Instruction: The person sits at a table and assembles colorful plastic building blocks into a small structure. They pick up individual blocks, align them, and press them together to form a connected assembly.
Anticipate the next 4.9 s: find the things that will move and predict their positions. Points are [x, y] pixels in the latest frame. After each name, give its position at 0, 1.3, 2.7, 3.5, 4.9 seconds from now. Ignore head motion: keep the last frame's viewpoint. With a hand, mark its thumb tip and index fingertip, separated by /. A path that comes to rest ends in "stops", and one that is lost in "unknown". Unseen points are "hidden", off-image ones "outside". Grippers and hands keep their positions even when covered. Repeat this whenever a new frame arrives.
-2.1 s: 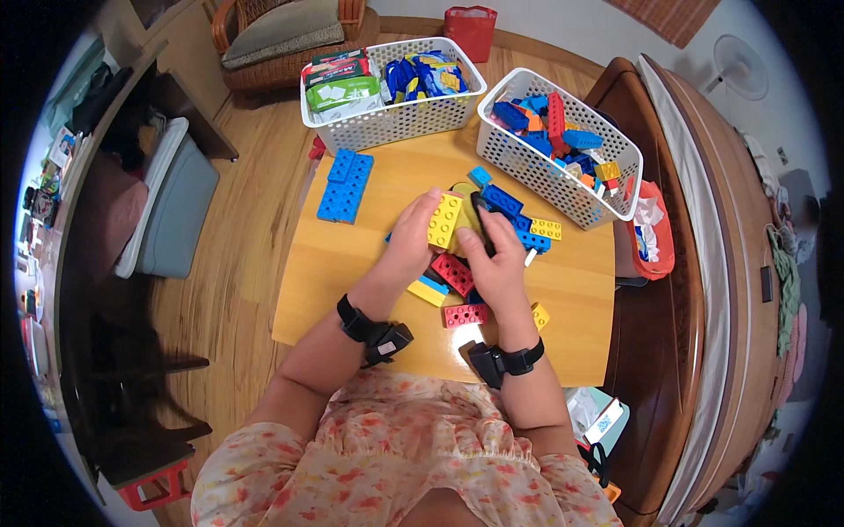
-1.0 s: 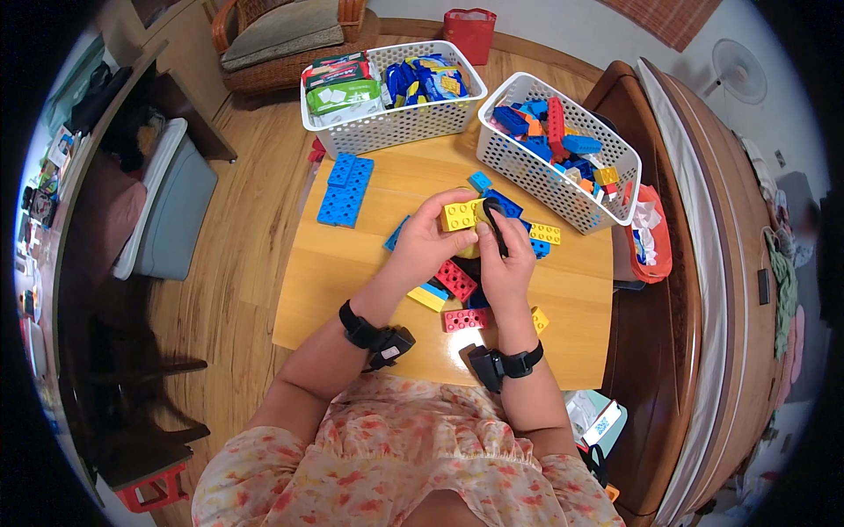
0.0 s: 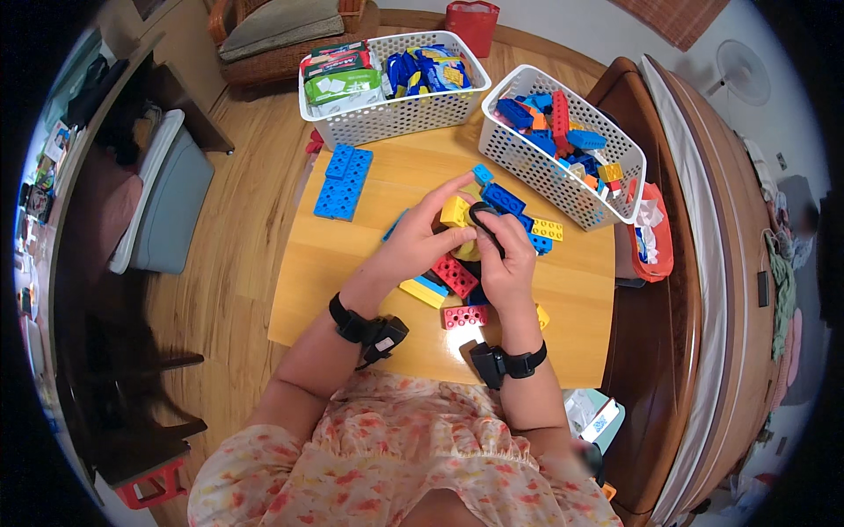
yellow eight-stud brick: [455, 212] [447, 211] [580, 136] [628, 165] [628, 165]
blue eight-stud brick: [502, 199] [502, 199] [502, 199] [492, 177] [456, 231]
yellow and gray cloth: [470, 242] [462, 232] [476, 223] [482, 226] [478, 233]
left hand: [472, 237]/[474, 186] [429, 190]/[457, 184] [587, 137]/[578, 107] [487, 195]/[495, 163] [452, 196]/[472, 217]
right hand: [481, 230]/[477, 218] [464, 238]/[463, 221] [465, 222]/[472, 209] [495, 219]/[506, 204] [476, 226]/[484, 210]

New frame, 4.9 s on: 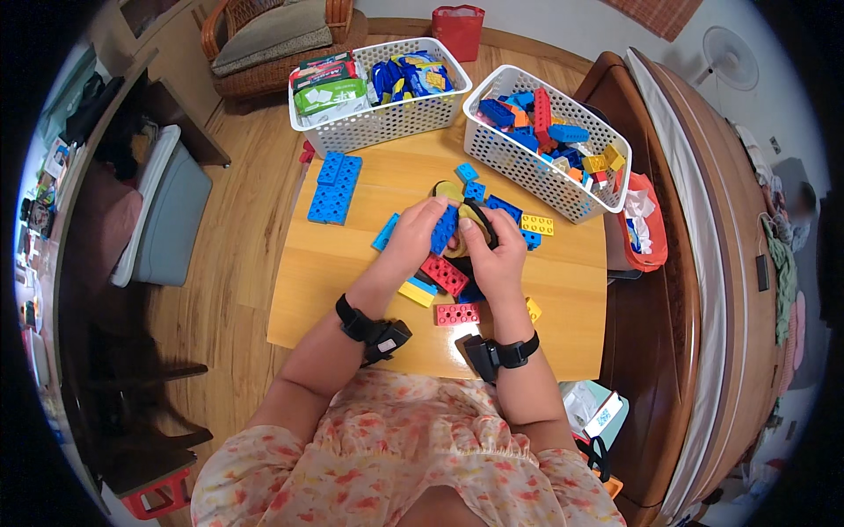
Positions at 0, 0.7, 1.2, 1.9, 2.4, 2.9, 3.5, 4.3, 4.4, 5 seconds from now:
blue eight-stud brick: [444, 229] [440, 200] [462, 219] [453, 215] [453, 220] [457, 222] [454, 212] [455, 229] [458, 228] [580, 160]
left hand: [440, 196]/[460, 215] [423, 189]/[425, 173] [451, 207]/[461, 191] [452, 207]/[460, 197] [450, 210]/[459, 195] [456, 215]/[465, 188] [446, 203]/[451, 180] [457, 211]/[464, 193] [458, 215]/[464, 194] [533, 141]/[532, 126]
right hand: [463, 223]/[471, 208] [461, 219]/[465, 208] [488, 211]/[491, 200] [470, 218]/[477, 201] [468, 222]/[474, 207] [473, 222]/[477, 209] [471, 221]/[473, 210] [470, 223]/[476, 210] [478, 218]/[484, 207] [497, 205]/[500, 198]

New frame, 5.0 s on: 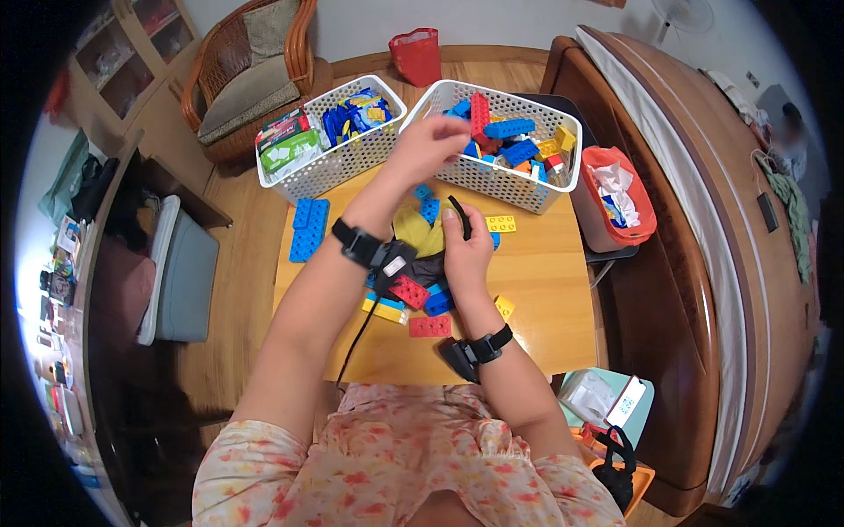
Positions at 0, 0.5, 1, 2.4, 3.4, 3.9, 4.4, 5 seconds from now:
small light blue brick: [423, 192] [416, 196] [403, 221] [396, 219] [405, 220] [403, 218] [411, 223] [405, 217]
yellow and gray cloth: [421, 237] [416, 239] [410, 249] [412, 253] [415, 254] [407, 250] stops
left hand: [461, 144]/[461, 129] [415, 201]/[417, 188] [405, 229]/[413, 215] [380, 221]/[400, 201] [386, 224]/[401, 205] [395, 227]/[399, 205] [391, 227]/[403, 207] [401, 229]/[403, 205]
right hand: [443, 213]/[448, 206] [438, 214]/[442, 207] [418, 227]/[420, 211] [420, 231]/[423, 218] [418, 233]/[427, 217] [413, 234]/[417, 219] [418, 231]/[426, 212] [416, 236]/[420, 220]

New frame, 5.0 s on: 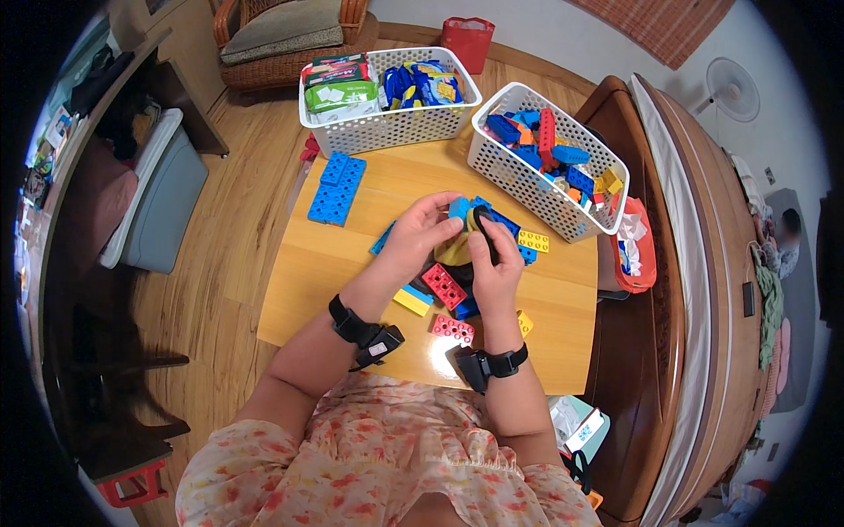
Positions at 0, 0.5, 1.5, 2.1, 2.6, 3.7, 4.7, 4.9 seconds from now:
small light blue brick: [459, 209] [461, 211] [469, 219] [552, 169] stops
red eight-stud brick: [444, 287] [444, 287] [444, 287] [444, 287] [444, 287] [446, 199] [460, 226] [454, 226]
yellow and gray cloth: [456, 246] [456, 248] [463, 248] [471, 234] [486, 225] [463, 216] [485, 240] [486, 240]
left hand: [457, 222]/[461, 197] [458, 222]/[462, 197] [463, 232]/[473, 202] [535, 169]/[534, 142] [456, 184]/[456, 175] [436, 184]/[457, 187] [469, 226]/[480, 216] [469, 232]/[476, 211]
right hand: [472, 234]/[479, 219] [470, 238]/[473, 227] [480, 230]/[483, 215] [511, 221]/[507, 209] [537, 222]/[545, 215] [454, 245]/[461, 211] [493, 226]/[498, 219] [496, 224]/[496, 216]

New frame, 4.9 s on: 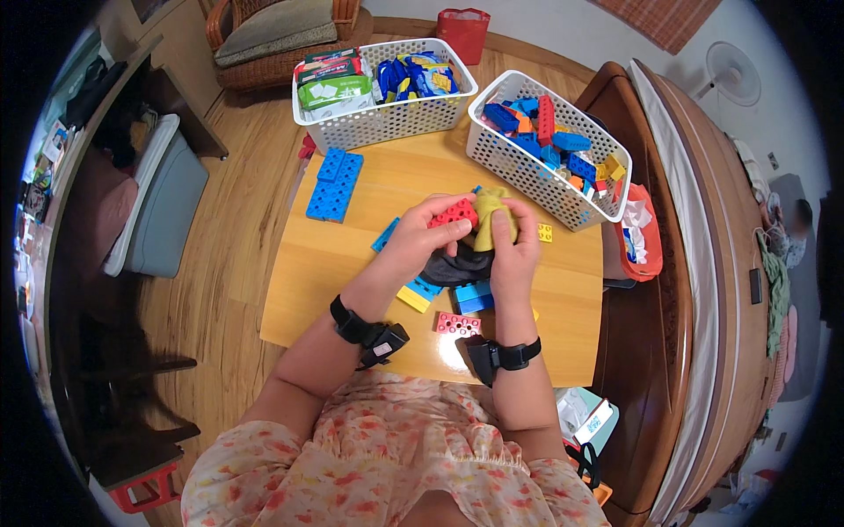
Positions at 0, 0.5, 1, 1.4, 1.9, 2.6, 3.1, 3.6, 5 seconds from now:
red eight-stud brick: [452, 217] [453, 226] [433, 210] [452, 230] [444, 219] [467, 220] [443, 211] [449, 218] [459, 228]
yellow and gray cloth: [485, 231] [484, 233] [453, 236] [481, 231] [469, 231] [479, 235] [459, 231] [472, 235] [481, 233]
left hand: [467, 224]/[474, 202] [444, 197]/[472, 198] [419, 183]/[447, 186] [444, 199]/[467, 206] [428, 185]/[438, 192] [458, 207]/[460, 224] [427, 186]/[453, 202] [434, 190]/[456, 206] [452, 201]/[464, 207]
right hand: [494, 214]/[495, 206] [489, 216]/[489, 212] [440, 243]/[450, 225] [482, 218]/[493, 213] [455, 232]/[471, 218] [477, 221]/[483, 211] [451, 233]/[458, 212] [468, 226]/[475, 214] [482, 223]/[490, 215]

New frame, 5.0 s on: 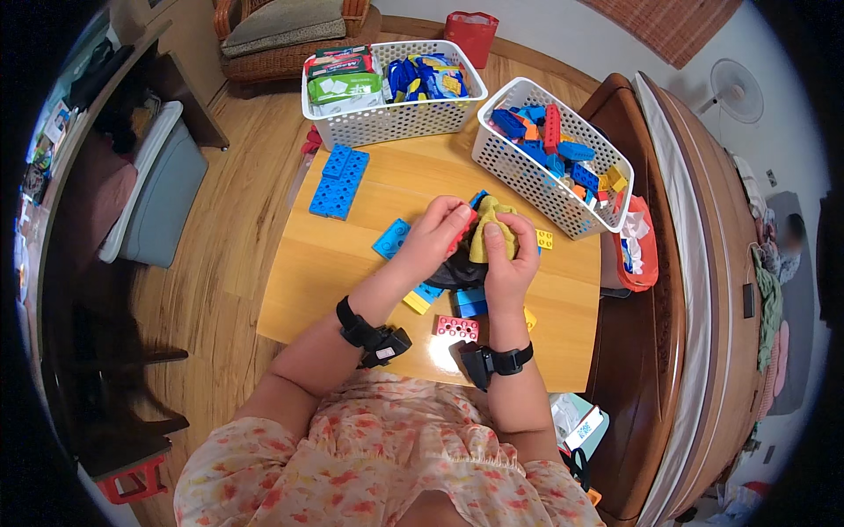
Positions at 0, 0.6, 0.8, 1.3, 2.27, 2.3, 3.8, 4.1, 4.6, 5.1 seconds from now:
red eight-stud brick: [462, 231] [462, 212] [466, 234] [455, 232] [546, 119] stops
dark blue brick: hidden hidden hidden hidden hidden hidden [452, 236] [447, 215] [457, 214] [454, 222]
yellow and gray cloth: [485, 237] [479, 242] [499, 238] [483, 238] [467, 237] [467, 235] [503, 241] [499, 239] [472, 237] [482, 240]
left hand: [458, 204]/[468, 210] [465, 214]/[470, 205] [485, 239]/[480, 229] [449, 198]/[466, 230] [546, 131]/[543, 124] [544, 130]/[538, 118] [450, 248]/[450, 226] [449, 226]/[447, 213] [454, 205]/[461, 201] [463, 225]/[469, 219]
right hand: [487, 228]/[494, 220] [467, 234]/[478, 222] [500, 223]/[505, 217] [484, 227]/[485, 220] [462, 229]/[471, 220] [463, 228]/[472, 220] [533, 220]/[540, 217] [523, 221]/[531, 216] [461, 235]/[469, 220] [486, 225]/[492, 217]

